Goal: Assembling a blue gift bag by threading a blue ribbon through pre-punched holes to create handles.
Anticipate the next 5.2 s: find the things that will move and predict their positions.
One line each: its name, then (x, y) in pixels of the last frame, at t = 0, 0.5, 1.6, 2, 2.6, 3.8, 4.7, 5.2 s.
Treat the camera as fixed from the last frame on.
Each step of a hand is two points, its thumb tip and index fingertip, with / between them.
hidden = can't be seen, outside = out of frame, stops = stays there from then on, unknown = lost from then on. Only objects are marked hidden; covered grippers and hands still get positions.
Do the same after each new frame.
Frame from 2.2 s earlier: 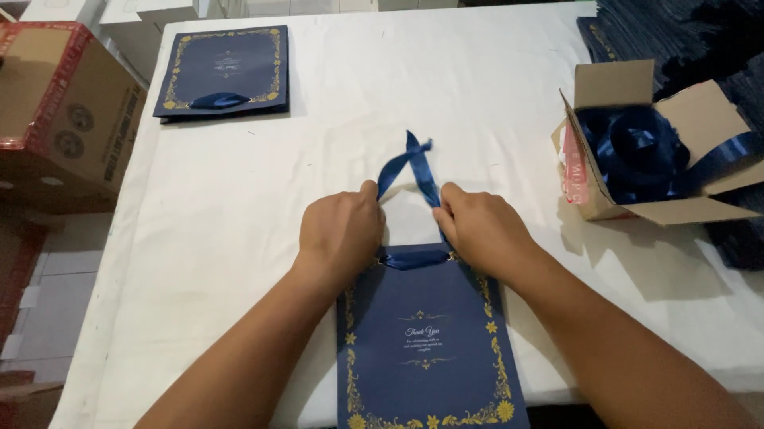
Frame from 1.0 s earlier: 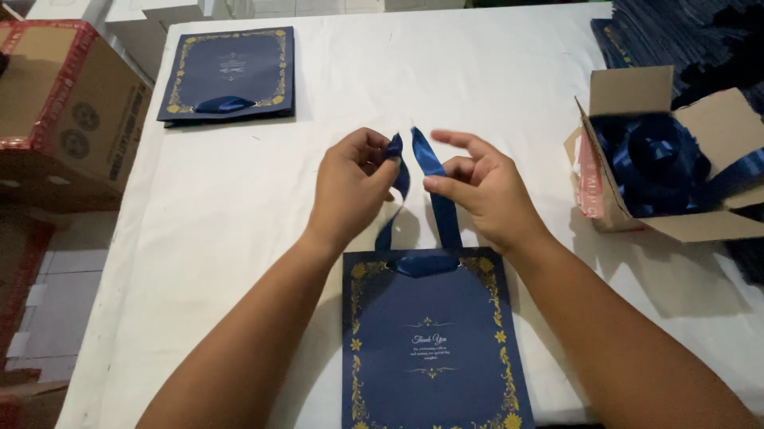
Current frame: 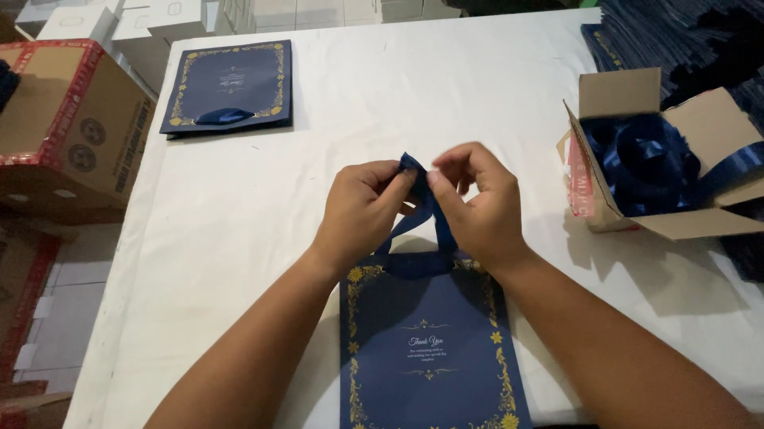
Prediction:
navy gift bag with gold border: (429, 347) (429, 347) (429, 347) (429, 347) (429, 347) (426, 298) (437, 275) (409, 284)
blue satin ribbon: (427, 205) (439, 216) (427, 214) (427, 216) (424, 220) (396, 181) (401, 196) (396, 200)
left hand: (415, 171)/(429, 175) (430, 190)/(441, 202) (383, 157)/(399, 171) (393, 187)/(402, 163) (399, 172)/(407, 166) (361, 128)/(372, 124) (385, 209)/(390, 135) (382, 202)/(381, 126)
right hand: (432, 168)/(434, 166) (430, 162)/(426, 173) (407, 182)/(410, 189) (410, 184)/(410, 190) (404, 192)/(407, 191) (425, 201)/(406, 220) (397, 195)/(405, 208) (404, 209)/(408, 207)

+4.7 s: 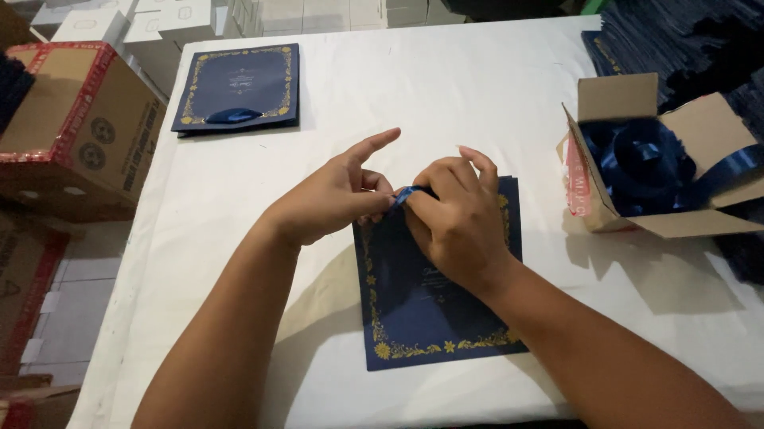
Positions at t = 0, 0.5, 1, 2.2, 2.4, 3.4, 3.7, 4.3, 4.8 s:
navy gift bag with gold border: (439, 272) (412, 281) (413, 281) (419, 282) (421, 284) (419, 285) (417, 286) (430, 294) (434, 301)
blue satin ribbon: (406, 194) (400, 199) (401, 189) (423, 191) (421, 192) (417, 192) (411, 195) (414, 182) (415, 179)
left hand: (390, 206)/(396, 136) (387, 201)/(387, 127) (400, 198)/(419, 120) (418, 172)/(418, 121) (403, 165)/(395, 131) (410, 181)/(413, 178) (403, 171)/(409, 171) (402, 164)/(407, 163) (401, 154)/(411, 146)
right hand: (402, 193)/(409, 206) (408, 208)/(412, 207) (411, 197)/(408, 202) (423, 177)/(428, 180) (429, 175)/(430, 177) (422, 181)/(422, 175) (415, 193)/(412, 167) (417, 179)/(407, 187) (416, 184)/(401, 204)

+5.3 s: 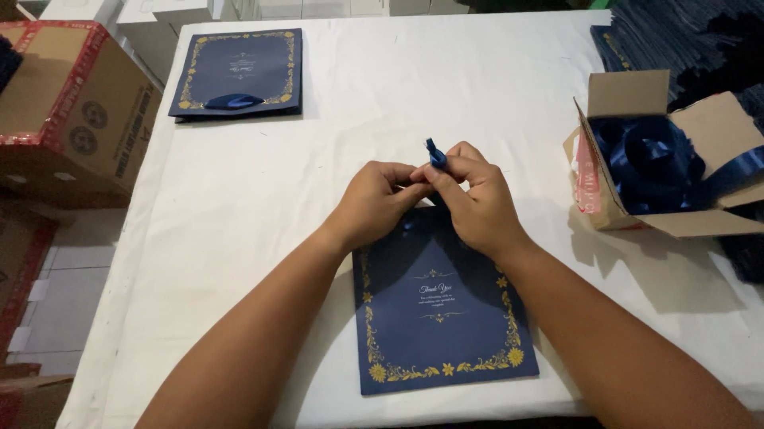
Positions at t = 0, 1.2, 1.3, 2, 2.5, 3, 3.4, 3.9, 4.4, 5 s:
navy gift bag with gold border: (439, 293) (421, 294) stops
blue satin ribbon: (437, 167) (426, 180) (426, 182) (438, 171) (436, 170) (431, 191) (432, 191) (435, 173) (432, 181) (437, 191)
left hand: (433, 188)/(439, 180) (421, 185)/(426, 197) (425, 187)/(427, 203) (422, 176)/(444, 174) (425, 169)/(446, 178) (418, 185)/(442, 179) (422, 186)/(443, 181) (422, 168)/(426, 190) (424, 172)/(427, 193) (429, 183)/(435, 196)
right hand: (429, 167)/(418, 177) (430, 178)/(431, 161) (432, 176)/(429, 168) (454, 151)/(447, 160) (433, 181)/(433, 160) (425, 194)/(424, 183) (437, 192)/(440, 188) (446, 162)/(439, 166) (423, 191)/(419, 172) (443, 196)/(445, 191)

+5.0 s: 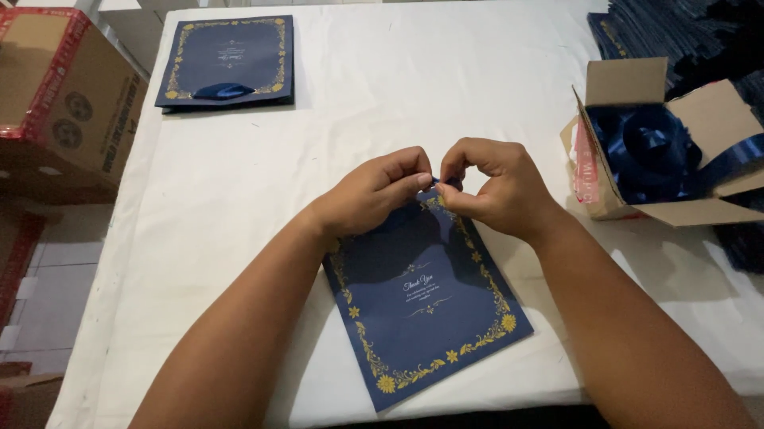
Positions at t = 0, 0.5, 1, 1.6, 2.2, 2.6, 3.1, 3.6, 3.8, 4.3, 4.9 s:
navy gift bag with gold border: (420, 286) (420, 286) (420, 286) (420, 286) (420, 286) (420, 286) (447, 295) (508, 375) (509, 425) outside outside
blue satin ribbon: (434, 182) (435, 169) (438, 166) (437, 183) (429, 186) (431, 188) (482, 139) outside outside outside outside
left hand: (426, 174)/(432, 188) (427, 173)/(432, 184) (427, 169)/(434, 189) (421, 181)/(441, 183) (419, 183)/(419, 209) (422, 185)/(420, 210) (428, 200)/(424, 188) outside outside outside outside
right hand: (440, 187)/(442, 183) (450, 159)/(443, 163) (451, 151)/(444, 158) (444, 184)/(448, 180) (439, 187)/(432, 182) (444, 190)/(440, 187) (522, 102)/(530, 96) (536, 407)/(575, 409) (539, 425)/(520, 428) outside outside

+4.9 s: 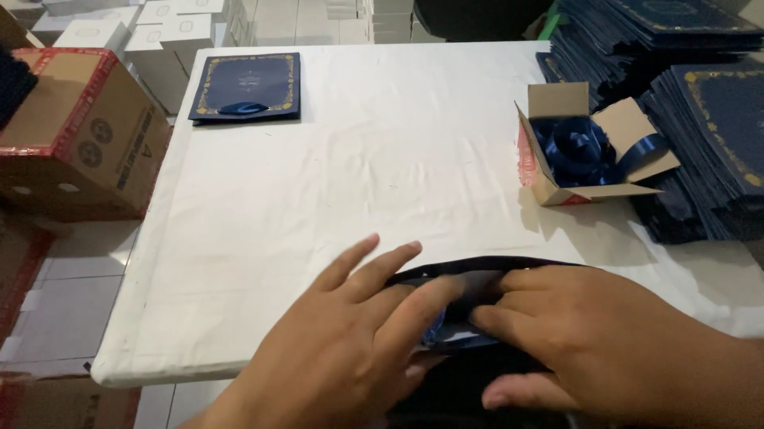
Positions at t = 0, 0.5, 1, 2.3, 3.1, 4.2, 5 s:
navy gift bag with gold border: (472, 340) (470, 249) (469, 199) (425, 246) stops
blue satin ribbon: hidden hidden hidden (407, 213) (490, 231) (559, 232) (542, 226)
left hand: (428, 358)/(457, 282) (389, 235)/(375, 239) (343, 165)/(357, 139) (420, 221)/(421, 169) (397, 200)/(376, 211) (412, 191)/(411, 203) (408, 189)/(409, 194)
right hand: (483, 404)/(477, 331) (566, 326)/(544, 240) (472, 282)/(444, 242) (431, 223)/(420, 212) (616, 251)/(621, 251) (420, 191)/(418, 186) (422, 190)/(421, 190)

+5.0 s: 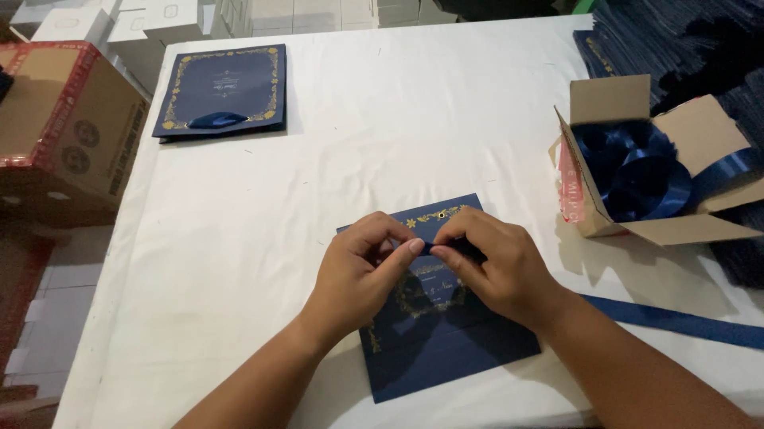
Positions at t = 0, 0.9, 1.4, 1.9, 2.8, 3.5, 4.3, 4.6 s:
blue satin ribbon: (603, 307) (600, 310) (599, 310) (598, 309) (605, 310) (596, 309) (607, 301) (649, 309)
left hand: (417, 241)/(417, 245) (420, 254)/(428, 243) (423, 258)/(425, 248) (423, 262)/(424, 253) (423, 268)/(422, 268) (420, 258)/(423, 260) (413, 226)/(419, 223) (430, 218)/(422, 206)
right hand: (435, 245)/(433, 242) (441, 247)/(432, 250) (438, 255)/(433, 255) (433, 254)/(426, 253) (431, 250)/(426, 265) (433, 260)/(430, 262) (441, 244)/(444, 248) (477, 214)/(489, 216)

